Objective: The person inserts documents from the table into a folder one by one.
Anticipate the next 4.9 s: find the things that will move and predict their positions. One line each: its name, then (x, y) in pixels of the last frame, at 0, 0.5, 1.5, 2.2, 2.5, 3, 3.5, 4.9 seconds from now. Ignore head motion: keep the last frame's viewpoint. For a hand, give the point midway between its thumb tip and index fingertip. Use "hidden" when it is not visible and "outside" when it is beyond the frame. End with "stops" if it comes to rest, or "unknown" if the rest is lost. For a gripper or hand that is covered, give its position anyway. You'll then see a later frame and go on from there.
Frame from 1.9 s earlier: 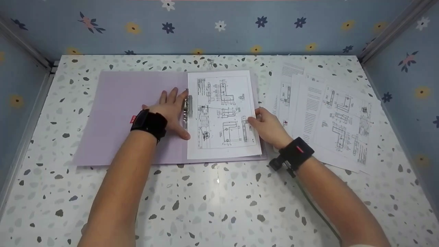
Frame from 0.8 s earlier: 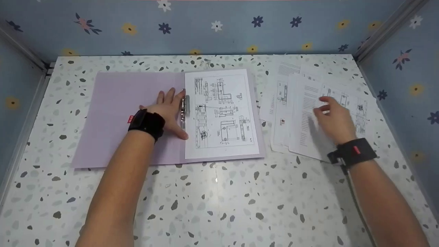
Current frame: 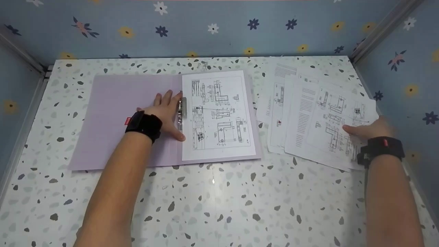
technical drawing sheet with small red marks: (340, 123) (341, 124) (346, 107) (331, 89) (297, 88) (247, 100) (236, 105) (216, 112)
right hand: (357, 120) (359, 119) (370, 113) (349, 101) (316, 97) (271, 104) (261, 106) (238, 109)

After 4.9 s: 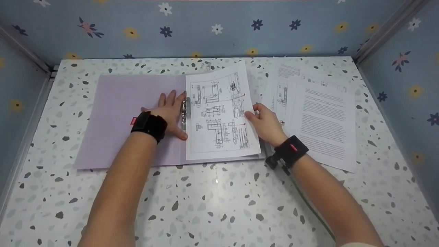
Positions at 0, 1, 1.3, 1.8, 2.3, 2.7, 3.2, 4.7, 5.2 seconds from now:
right hand: (241, 109) (240, 111) (240, 110) (240, 111) (242, 107) (244, 107) (250, 104) (342, 124) (345, 121)

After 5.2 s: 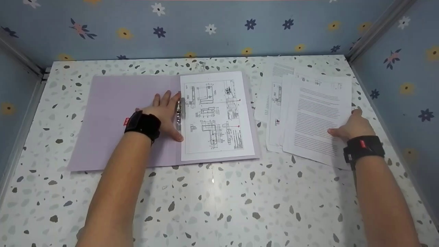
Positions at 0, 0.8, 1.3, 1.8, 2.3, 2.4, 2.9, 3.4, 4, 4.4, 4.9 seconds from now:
printed text sheet: (319, 119) (319, 119) (324, 118) (331, 117) (320, 87) (309, 87) (242, 105) (225, 113) (219, 114) (217, 114) (215, 115)
right hand: (338, 119) (339, 122) (346, 121) (358, 107) (347, 85) (336, 85) (269, 97) (247, 103) (240, 106) (238, 107) (235, 109)

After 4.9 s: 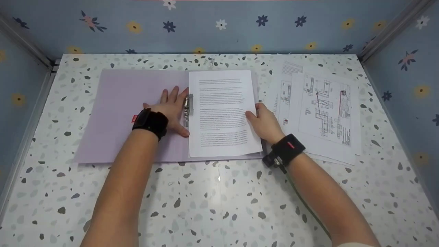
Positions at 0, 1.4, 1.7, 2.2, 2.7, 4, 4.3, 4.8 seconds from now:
right hand: (244, 106) (247, 108) (247, 107) (247, 107) (264, 103) (348, 122) (348, 121) (351, 118)

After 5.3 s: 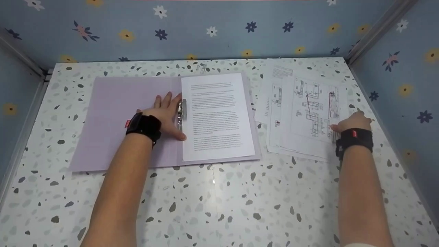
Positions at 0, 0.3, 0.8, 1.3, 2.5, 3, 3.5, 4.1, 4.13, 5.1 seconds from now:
technical drawing sheet with long red lines: (318, 111) (318, 111) (319, 110) (325, 102) (280, 75) (236, 102) (223, 112) (215, 115) stops
right hand: (341, 118) (336, 120) (338, 120) (346, 111) (295, 92) (258, 107) (243, 116) (234, 121) stops

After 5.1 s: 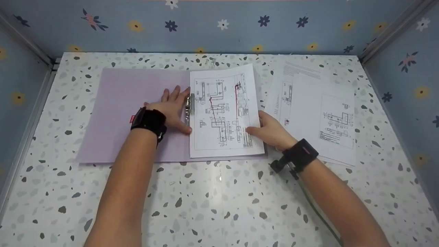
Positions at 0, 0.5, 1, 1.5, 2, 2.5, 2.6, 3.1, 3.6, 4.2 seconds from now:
right hand: (242, 119) (241, 119) (242, 118) (241, 119) (247, 116) (256, 115) (256, 116) (255, 118) (255, 118) (284, 106)

